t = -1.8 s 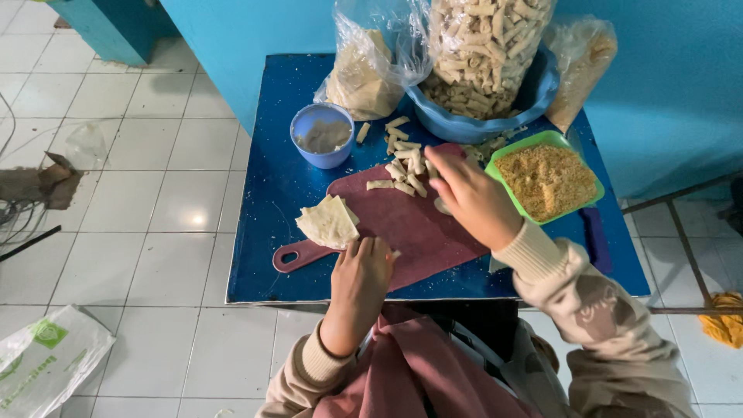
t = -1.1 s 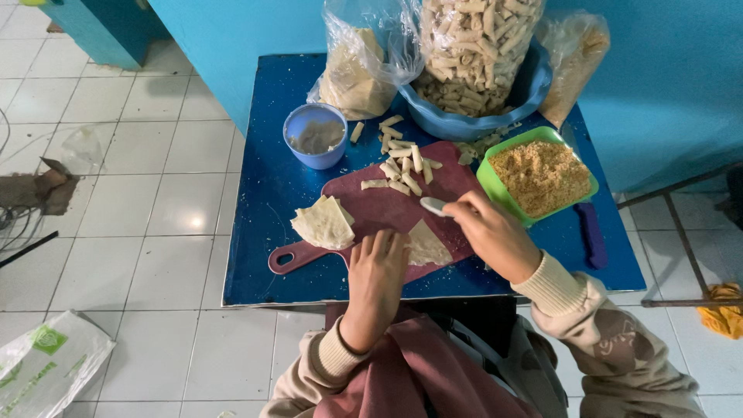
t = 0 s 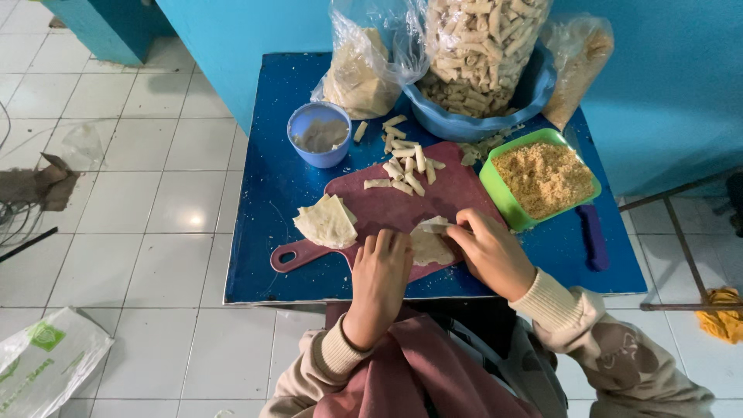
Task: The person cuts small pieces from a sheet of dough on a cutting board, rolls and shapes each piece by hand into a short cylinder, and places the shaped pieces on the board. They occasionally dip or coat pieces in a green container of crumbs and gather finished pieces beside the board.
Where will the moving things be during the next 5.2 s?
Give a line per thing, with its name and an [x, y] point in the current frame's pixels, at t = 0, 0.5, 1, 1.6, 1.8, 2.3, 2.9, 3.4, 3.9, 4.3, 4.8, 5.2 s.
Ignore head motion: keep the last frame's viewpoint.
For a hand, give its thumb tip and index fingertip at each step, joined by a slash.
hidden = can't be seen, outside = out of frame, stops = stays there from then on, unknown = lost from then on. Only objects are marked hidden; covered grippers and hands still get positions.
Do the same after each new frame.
white plastic spoon: [439, 225] [450, 209] stops
left hand: [409, 252]/[406, 241] [409, 254]/[402, 241] [407, 254]/[397, 248] [408, 252]/[401, 240] [415, 260]/[402, 241] [419, 262]/[402, 241] [413, 254]/[404, 242] [422, 254]/[419, 251] [421, 260]/[415, 245] [421, 268]/[417, 253] [420, 248]/[413, 244] [418, 246]/[413, 235]
right hand: [468, 242]/[452, 230] [469, 236]/[463, 224] [511, 191]/[507, 179] [516, 183]/[521, 181] [457, 223]/[457, 218] [428, 259]/[421, 244] [449, 252]/[454, 241] [439, 256]/[450, 250] [430, 267]/[431, 248] [431, 275]/[430, 258] [433, 252]/[431, 247] [430, 253]/[429, 240]

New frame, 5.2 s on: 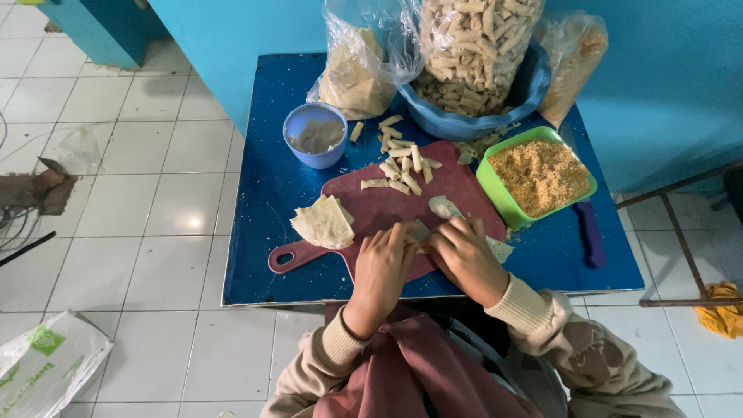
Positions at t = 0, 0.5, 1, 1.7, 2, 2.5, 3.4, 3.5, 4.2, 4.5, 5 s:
thin dough wrapper piece: [419, 236] [420, 233] [415, 227] [412, 210] [424, 166] [426, 175] [430, 194] stops
left hand: [416, 245]/[411, 234] [415, 248]/[412, 240] [410, 235]/[405, 226] [350, 242]/[340, 223] [337, 225]/[334, 224] [338, 228]/[334, 221] [341, 225]/[336, 219] [337, 227]/[336, 221] [338, 231]/[338, 225] [353, 241]/[341, 229] [313, 223]/[311, 214]
right hand: [429, 253]/[427, 239] [436, 249]/[433, 235] [430, 262]/[422, 233] [416, 213]/[413, 198] [430, 175]/[428, 152] [413, 212]/[401, 185] [386, 243]/[363, 220] [381, 243]/[359, 220] [373, 246]/[355, 222] [369, 244]/[354, 223] [373, 250]/[351, 227]

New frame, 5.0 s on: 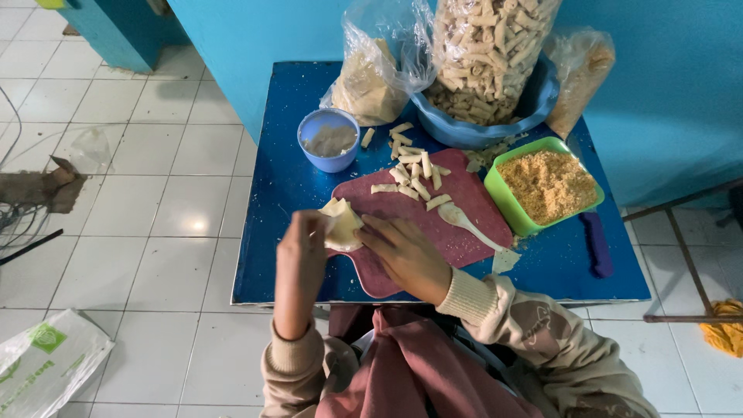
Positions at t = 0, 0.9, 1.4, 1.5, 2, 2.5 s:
white plastic spoon: [459, 218] [463, 215] [437, 222] [437, 224] [439, 223] [455, 224]
thin dough wrapper piece: [330, 216] [417, 241] [426, 250] stops
left hand: [320, 227]/[318, 218] [431, 251]/[422, 247] [408, 256]/[407, 249] [408, 256]/[407, 249] [409, 254]/[405, 247] [407, 251]/[399, 245]
right hand: [378, 255]/[358, 231] [471, 229]/[470, 209] [452, 243]/[435, 225] [444, 246]/[432, 231] [440, 239]/[440, 227] [481, 249]/[473, 239]

